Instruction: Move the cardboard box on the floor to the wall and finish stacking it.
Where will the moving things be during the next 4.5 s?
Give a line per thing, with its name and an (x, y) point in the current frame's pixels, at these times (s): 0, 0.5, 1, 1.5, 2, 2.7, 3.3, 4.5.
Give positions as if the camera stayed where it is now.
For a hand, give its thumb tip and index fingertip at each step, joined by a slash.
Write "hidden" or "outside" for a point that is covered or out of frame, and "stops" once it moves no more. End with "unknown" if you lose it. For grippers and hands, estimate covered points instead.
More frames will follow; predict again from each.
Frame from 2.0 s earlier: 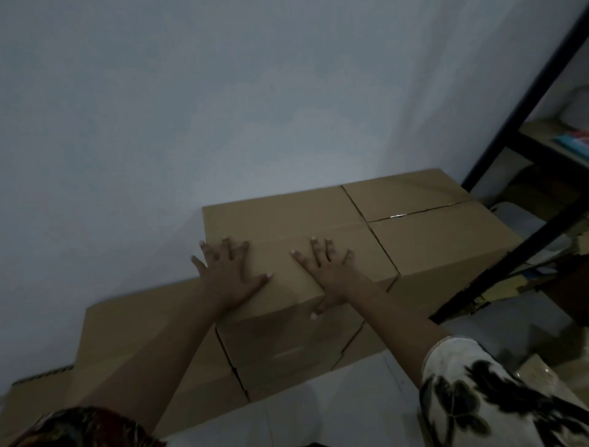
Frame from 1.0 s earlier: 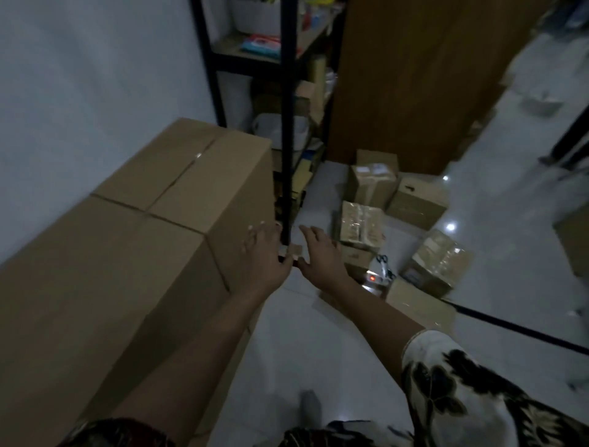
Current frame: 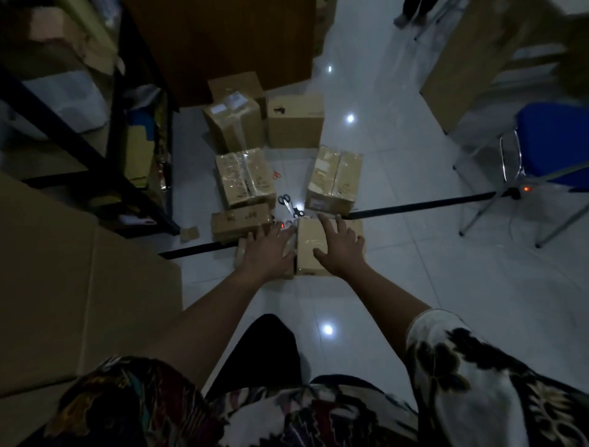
plain cardboard box with clear tape seam: (329, 246) (329, 246) (329, 246) (329, 246) (330, 242) (329, 212) (310, 162) outside
left hand: (294, 250)/(292, 223) (306, 228)/(305, 211) (316, 239)/(316, 220) (313, 253)/(314, 234) (323, 248)/(316, 230) (324, 220)/(309, 192) (298, 167)/(264, 139) unknown
right hand: (314, 248)/(322, 211) (332, 229)/(341, 206) (336, 235)/(344, 217) (343, 253)/(346, 233) (339, 250)/(346, 232) (341, 216)/(349, 196) (328, 157)/(325, 125) outside

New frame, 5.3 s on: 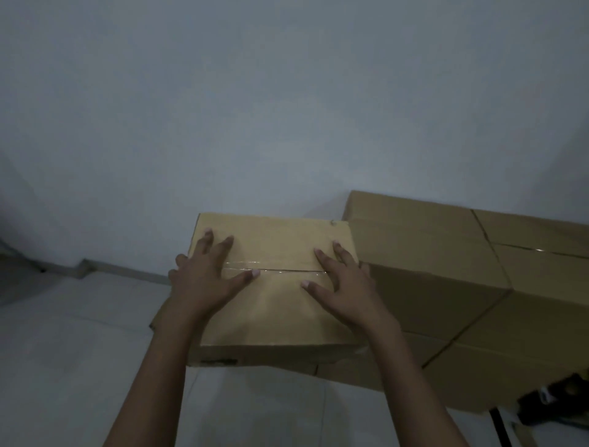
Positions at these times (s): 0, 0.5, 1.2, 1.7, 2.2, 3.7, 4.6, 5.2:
plain cardboard box with clear tape seam: (271, 284) (253, 251) (277, 256) (280, 267) (278, 267) (280, 269) (285, 272) (298, 273)
left hand: (258, 271)/(229, 236) (232, 228)/(221, 206) (257, 226)/(252, 220) (260, 237)/(258, 230) (250, 252)/(248, 229) (236, 255)/(239, 235) (240, 266)/(235, 242) (246, 293)/(253, 264)
right hand: (304, 280)/(316, 246) (261, 242)/(283, 225) (285, 237)/(299, 225) (283, 257)/(302, 240) (279, 257)/(293, 238) (220, 281)/(251, 252) (243, 298)/(255, 258) (299, 298)/(283, 266)

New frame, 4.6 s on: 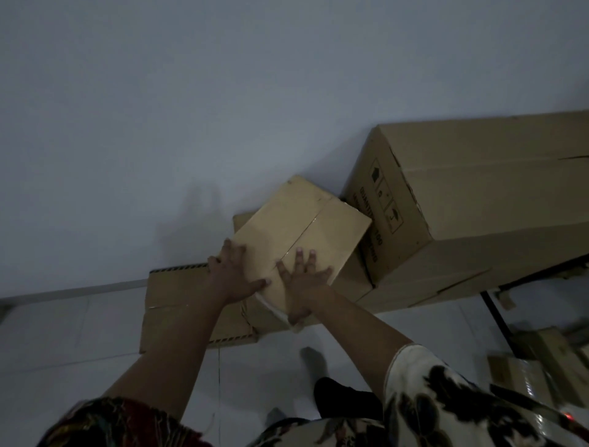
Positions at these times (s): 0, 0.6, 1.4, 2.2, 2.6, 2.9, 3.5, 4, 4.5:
plain cardboard box with clear tape seam: (299, 247) (316, 243) (321, 229) (319, 227) (312, 222) (312, 222) (312, 222) hidden hidden
left hand: (269, 281)/(240, 243) (294, 315)/(283, 270) (298, 288)/(307, 249) (311, 280)/(314, 242) (355, 305)/(358, 264) (412, 335)/(420, 291) outside outside outside
right hand: (292, 322)/(280, 258) (365, 297)/(326, 261) (368, 260)/(337, 241) (362, 274)/(337, 240) (374, 294)/(367, 257) (437, 325)/(444, 286) outside outside outside

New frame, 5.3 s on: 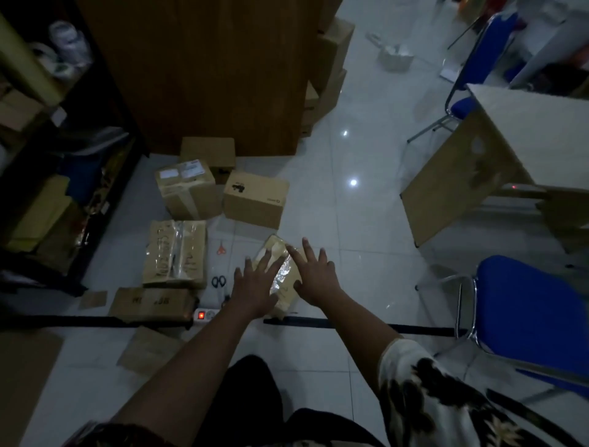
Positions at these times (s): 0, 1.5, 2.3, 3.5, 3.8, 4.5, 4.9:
worn cardboard box with handwriting and torn white patches: (279, 273) (279, 273) (276, 279) (216, 213) (137, 253) outside hidden
left hand: (278, 292)/(281, 253) (288, 273)/(267, 265) (284, 282)/(260, 278) (230, 207)/(151, 203) (140, 253)/outside unknown
right hand: (296, 281)/(292, 243) (293, 258)/(279, 244) (288, 268)/(276, 253) (252, 185)/(221, 151) (180, 206)/(125, 150) outside unknown

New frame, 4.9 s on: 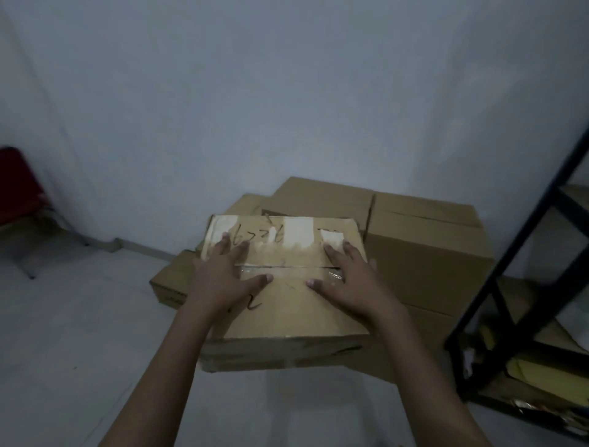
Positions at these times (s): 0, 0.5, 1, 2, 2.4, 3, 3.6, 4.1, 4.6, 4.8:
worn cardboard box with handwriting and torn white patches: (283, 288) (195, 240) (184, 209) (218, 212) (225, 208) (226, 209) (238, 209) (252, 206) stops
left hand: (271, 274)/(245, 236) (174, 220)/(156, 200) (161, 186)/(150, 178) (191, 193)/(194, 187) (189, 194)/(199, 189) (174, 199)/(184, 176) (187, 202)/(200, 184) (209, 203)/(223, 185) (214, 201)/(228, 182) (216, 200)/(231, 183)
right hand: (307, 278)/(327, 241) (201, 220)/(218, 196) (186, 183)/(199, 169) (219, 185)/(226, 175) (195, 190)/(207, 185) (178, 209)/(204, 187) (209, 210)/(219, 189) (243, 203)/(238, 187) (248, 201)/(243, 187) (247, 201)/(243, 186)

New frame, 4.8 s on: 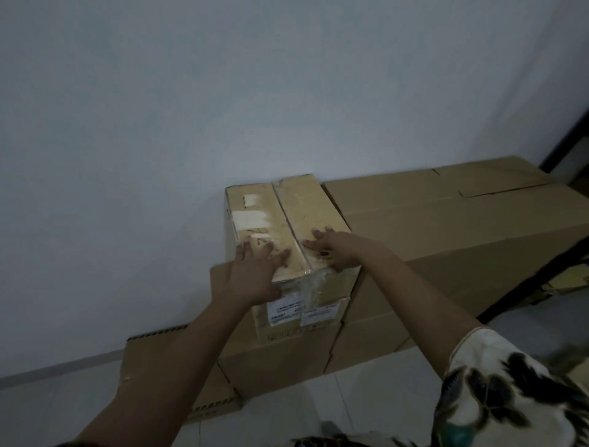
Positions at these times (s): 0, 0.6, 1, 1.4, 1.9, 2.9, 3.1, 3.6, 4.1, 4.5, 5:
left hand: (283, 288)/(288, 243) (364, 279)/(367, 238) (436, 345)/(436, 295) outside outside outside outside outside outside outside outside
right hand: (340, 265)/(303, 238) (365, 273)/(377, 233) (435, 346)/(476, 313) outside outside outside outside outside outside outside outside

